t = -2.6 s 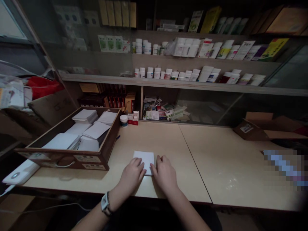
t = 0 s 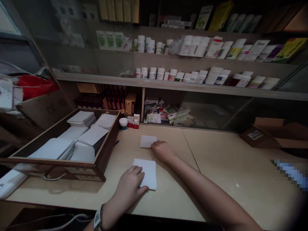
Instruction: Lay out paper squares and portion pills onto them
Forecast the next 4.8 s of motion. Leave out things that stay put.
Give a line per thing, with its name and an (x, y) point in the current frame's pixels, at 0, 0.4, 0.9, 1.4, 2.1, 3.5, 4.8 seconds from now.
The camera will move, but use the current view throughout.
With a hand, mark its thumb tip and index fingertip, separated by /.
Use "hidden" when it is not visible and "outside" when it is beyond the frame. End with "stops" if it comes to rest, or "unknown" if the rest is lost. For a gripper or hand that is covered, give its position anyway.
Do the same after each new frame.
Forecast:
white paper square: hidden hidden hidden hidden (165, 133) (166, 142) (166, 142)
white paper square: hidden hidden hidden hidden hidden (144, 167) (185, 139)
left hand: (146, 188)/(144, 179) (146, 189)/(145, 180) (145, 181)/(146, 182) (146, 183)/(145, 184) (144, 176)/(147, 165) (146, 185)/(147, 182) (147, 173)/(148, 167)
right hand: (154, 148)/(154, 149) (150, 149)/(152, 149) (150, 169)/(150, 168) (148, 150)/(149, 149) (169, 137)/(167, 139) (150, 190)/(151, 185) (195, 143)/(190, 143)

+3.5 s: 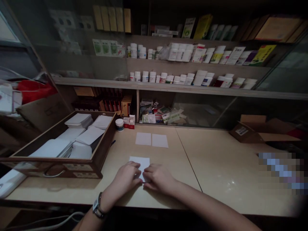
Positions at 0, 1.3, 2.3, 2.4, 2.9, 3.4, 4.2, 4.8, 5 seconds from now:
white paper square: (140, 164) (177, 136) (178, 142) stops
white paper square: hidden hidden hidden hidden (141, 166) (175, 156) (196, 146) stops
left hand: (141, 180)/(142, 177) (142, 169)/(142, 164) (141, 171)/(142, 167) (138, 170)/(141, 165) (134, 169)/(137, 164) (138, 168)/(138, 161) (144, 168)/(144, 163) (135, 169)/(138, 165) (134, 170)/(137, 165)
right hand: (145, 184)/(145, 180) (185, 139)/(181, 140) unknown

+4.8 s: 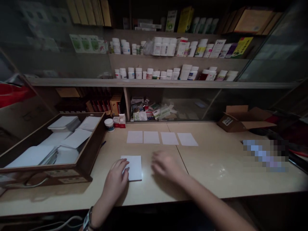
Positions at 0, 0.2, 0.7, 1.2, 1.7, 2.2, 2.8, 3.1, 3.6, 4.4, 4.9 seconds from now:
white paper square: hidden hidden (131, 165) (131, 163) (206, 133) (202, 138) (203, 139) stops
white paper square: hidden hidden hidden hidden hidden hidden hidden hidden (186, 135) (168, 150) (132, 156)
left hand: (125, 169)/(129, 164) (124, 170)/(127, 164) (123, 169)/(125, 164) (122, 168)/(124, 162) (133, 169)/(133, 165) (134, 168)/(133, 164) (133, 168)/(132, 164) (132, 168)/(131, 163) (142, 179)/(142, 158) (131, 188)/(136, 168) (121, 194)/(125, 168)
right hand: (157, 162)/(155, 158) (131, 186)/(132, 178) (136, 179)/(135, 178) (140, 168)/(137, 169) (216, 134)/(212, 133) (214, 145)/(209, 144) (202, 146)/(198, 142) (189, 145)/(188, 147) (192, 135)/(191, 136) (174, 143)/(172, 143) (131, 168)/(131, 168)

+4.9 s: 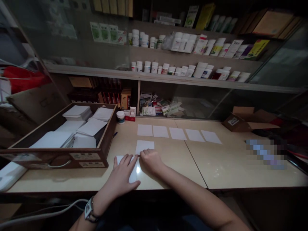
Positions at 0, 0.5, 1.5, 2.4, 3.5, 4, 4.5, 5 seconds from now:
white paper square: hidden hidden (125, 165) (126, 168) (165, 149) (164, 152) (167, 151) (167, 151)
left hand: (136, 181)/(138, 157) (135, 189)/(134, 162) (122, 175)/(125, 177) (110, 178)/(120, 164) (134, 176)/(134, 168) (134, 177)/(134, 168) (131, 175)/(135, 166) (128, 176)/(131, 168)
right hand: (143, 158)/(143, 159) (141, 158)/(143, 160) (133, 177)/(133, 179) (130, 179)/(135, 179) (172, 157)/(170, 160) (169, 161)/(171, 164) (138, 177)/(135, 168) (131, 183)/(132, 183)

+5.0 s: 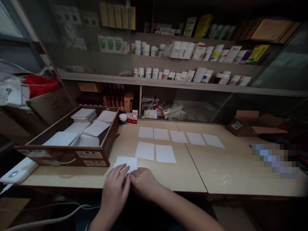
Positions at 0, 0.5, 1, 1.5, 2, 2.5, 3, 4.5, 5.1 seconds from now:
white paper square: (126, 166) (179, 148) (184, 154) stops
white paper square: hidden hidden hidden hidden hidden (125, 167) (161, 154) (205, 156) (205, 156)
left hand: (128, 175)/(130, 168) (177, 153)/(178, 151) (183, 164)/(184, 164) (144, 182)/(147, 173) (120, 183)/(125, 181) (120, 180)/(121, 188) (160, 159)/(161, 161) (123, 177)/(127, 172) (121, 183)/(125, 183)
right hand: (130, 182)/(131, 182) (187, 147)/(179, 146) (195, 163)/(189, 162) (164, 169)/(159, 163) (131, 183)/(132, 181) (132, 183)/(133, 183) (167, 157)/(164, 159) (129, 184)/(129, 179) (131, 185)/(134, 184)

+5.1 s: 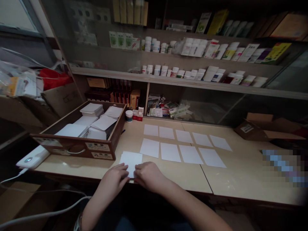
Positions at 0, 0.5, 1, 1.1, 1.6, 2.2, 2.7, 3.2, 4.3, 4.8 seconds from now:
stack of white paper squares: (130, 164) (130, 164) (130, 164) (130, 164) (130, 164) (130, 164) (130, 164) (133, 164) (126, 173) (127, 178)
white paper square: (131, 162) (130, 162) (131, 161) (131, 161) (197, 148) (234, 161) stops
left hand: (126, 177)/(130, 177) (126, 172)/(128, 177) (126, 172)/(128, 176) (126, 172)/(129, 176) (160, 163)/(163, 157) (180, 169)/(181, 166) (152, 169)/(151, 161) (137, 169)/(133, 158) (122, 186)/(130, 181) (126, 185)/(132, 182)
right hand: (136, 180)/(139, 179) (139, 174)/(139, 175) (138, 174)/(138, 174) (137, 176)/(136, 174) (206, 157)/(198, 154) (244, 172)/(234, 166) (238, 166)/(234, 166) (222, 164)/(219, 161) (130, 169)/(125, 155) (132, 174)/(131, 172)

